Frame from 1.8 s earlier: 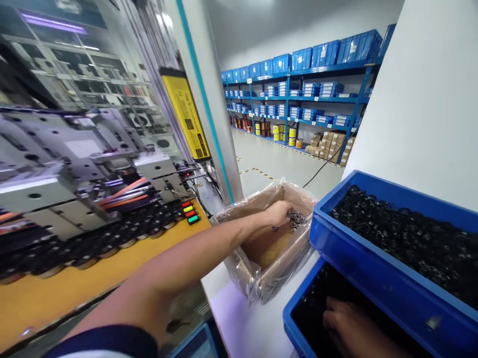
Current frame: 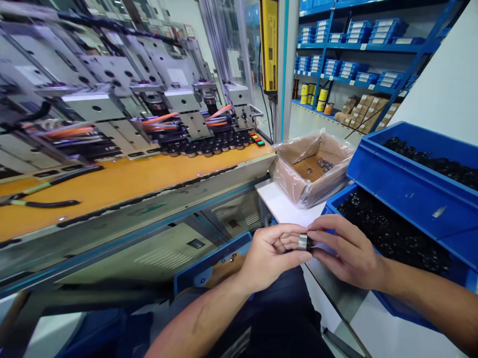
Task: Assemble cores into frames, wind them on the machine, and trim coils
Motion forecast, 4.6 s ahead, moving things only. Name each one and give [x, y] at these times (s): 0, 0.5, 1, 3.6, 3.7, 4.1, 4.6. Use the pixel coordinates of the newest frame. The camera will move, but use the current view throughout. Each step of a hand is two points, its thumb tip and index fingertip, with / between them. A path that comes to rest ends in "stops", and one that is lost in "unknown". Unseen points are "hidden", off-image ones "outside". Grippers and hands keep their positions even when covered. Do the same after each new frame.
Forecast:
silver metal core: [302, 242] [302, 241] [302, 242] [282, 236] [288, 239] [303, 243] [302, 247]
black plastic frame: [309, 243] [309, 242] [309, 243] [278, 237] [284, 240] [298, 243] [297, 247]
black plastic frame: hidden hidden hidden hidden [318, 232] [309, 242] [308, 248]
left hand: [312, 263]/[308, 233] [311, 261]/[307, 231] [312, 261]/[309, 232] [294, 253]/[292, 228] [300, 256]/[298, 231] [314, 261]/[310, 234] [315, 269]/[309, 238]
right hand: [316, 249]/[308, 238] [316, 247]/[306, 236] [316, 247]/[307, 236] [343, 215]/[335, 217] [335, 221]/[327, 222] [319, 251]/[310, 237] [315, 257]/[308, 246]

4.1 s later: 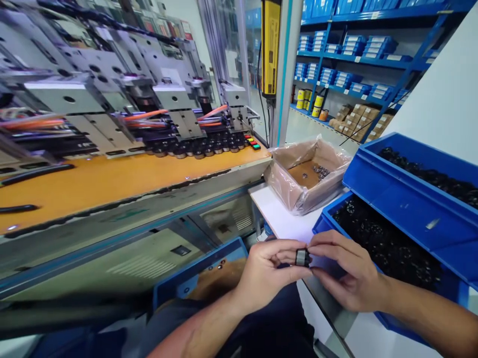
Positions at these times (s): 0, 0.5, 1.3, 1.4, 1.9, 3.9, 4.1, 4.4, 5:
silver metal core: [301, 258] [299, 264] [310, 262] [308, 263] [309, 265] hidden hidden hidden hidden
silver metal core: hidden hidden hidden hidden hidden hidden [327, 163] [288, 213] [299, 268]
left hand: [313, 279]/[308, 248] [314, 288]/[307, 253] [311, 271]/[309, 251] [313, 274]/[309, 249] [304, 272]/[313, 253] unknown
right hand: [318, 267]/[309, 253] [313, 274]/[306, 262] [322, 265]/[315, 259] stops

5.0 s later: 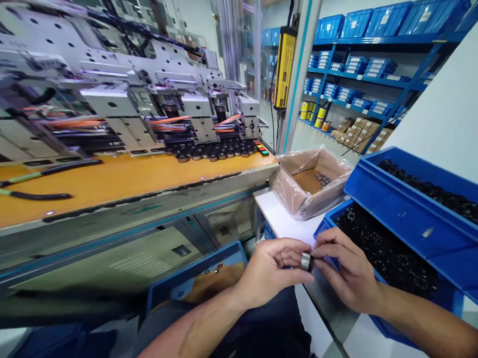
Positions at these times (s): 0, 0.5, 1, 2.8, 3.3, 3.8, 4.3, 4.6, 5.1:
silver metal core: [305, 262] [305, 255] [305, 256] [287, 243] [283, 234] [286, 230] [311, 252] [307, 251] [306, 256]
black plastic frame: [311, 263] [311, 256] [311, 258] [287, 239] [278, 235] [281, 230] [307, 252] [302, 250] [302, 255]
left hand: [315, 285]/[311, 251] [314, 276]/[311, 246] [315, 277]/[310, 247] [294, 253]/[287, 243] [295, 248]/[289, 230] [294, 247]/[290, 224] [320, 271]/[317, 245] [317, 268]/[313, 242] [317, 276]/[313, 247]

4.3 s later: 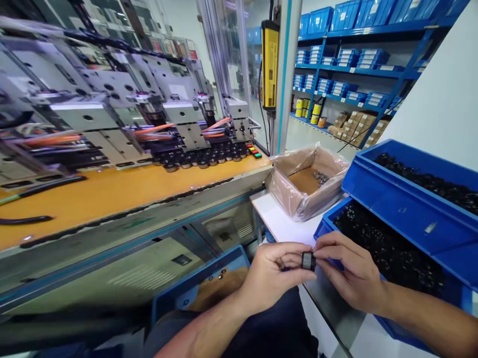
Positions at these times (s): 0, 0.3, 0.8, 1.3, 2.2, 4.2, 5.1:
silver metal core: [307, 261] [303, 259] [302, 265] [300, 264] [311, 276] hidden hidden
left hand: [317, 281]/[313, 252] [313, 279]/[309, 250] [314, 288]/[309, 255] [309, 286]/[308, 255] [318, 290]/[317, 266] [176, 175]/[174, 169] [313, 174]/[311, 171]
right hand: [322, 260]/[315, 259] [320, 266]/[310, 254] [324, 269]/[310, 268] [322, 270]/[307, 263] [324, 277]/[312, 269] unknown

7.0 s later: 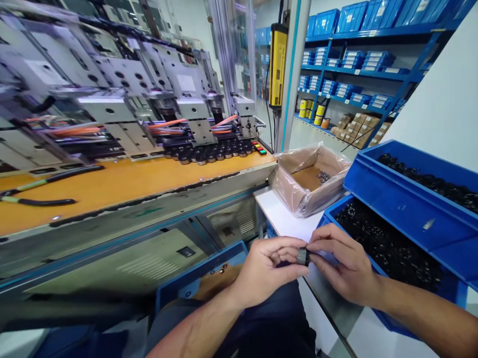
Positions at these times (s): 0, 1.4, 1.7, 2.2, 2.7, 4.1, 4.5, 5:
silver metal core: [302, 257] [301, 253] [301, 252] [301, 252] [301, 254] [276, 243] [282, 243] [270, 237]
black plastic frame: [308, 258] [307, 255] [307, 254] [307, 254] [307, 256] [275, 239] [282, 239] [266, 238]
left hand: [308, 277]/[306, 247] [309, 272]/[306, 244] [309, 270]/[307, 242] [308, 272]/[307, 243] [309, 272]/[307, 244] [284, 256]/[274, 244] [291, 256]/[282, 243] [282, 252]/[279, 232]

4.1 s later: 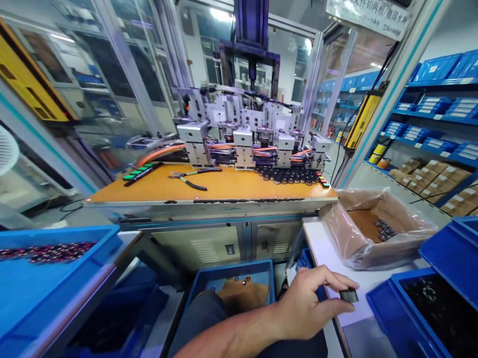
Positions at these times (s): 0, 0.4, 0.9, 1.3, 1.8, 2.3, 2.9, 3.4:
silver metal core: [349, 296] [352, 299] [340, 285] [342, 287] [382, 332] [384, 329] [395, 350] [392, 336]
black plastic frame: [348, 290] [351, 293] [335, 283] [337, 285] [375, 327] [377, 324] hidden hidden
black plastic frame: hidden hidden hidden hidden [397, 339] [396, 335] [395, 342] [394, 330]
left hand: [358, 317]/[346, 295] [362, 321]/[351, 298] [358, 312]/[348, 283] [355, 310]/[351, 280] outside/[389, 326] outside/[393, 320] outside/[404, 344] [383, 332]/[392, 314]

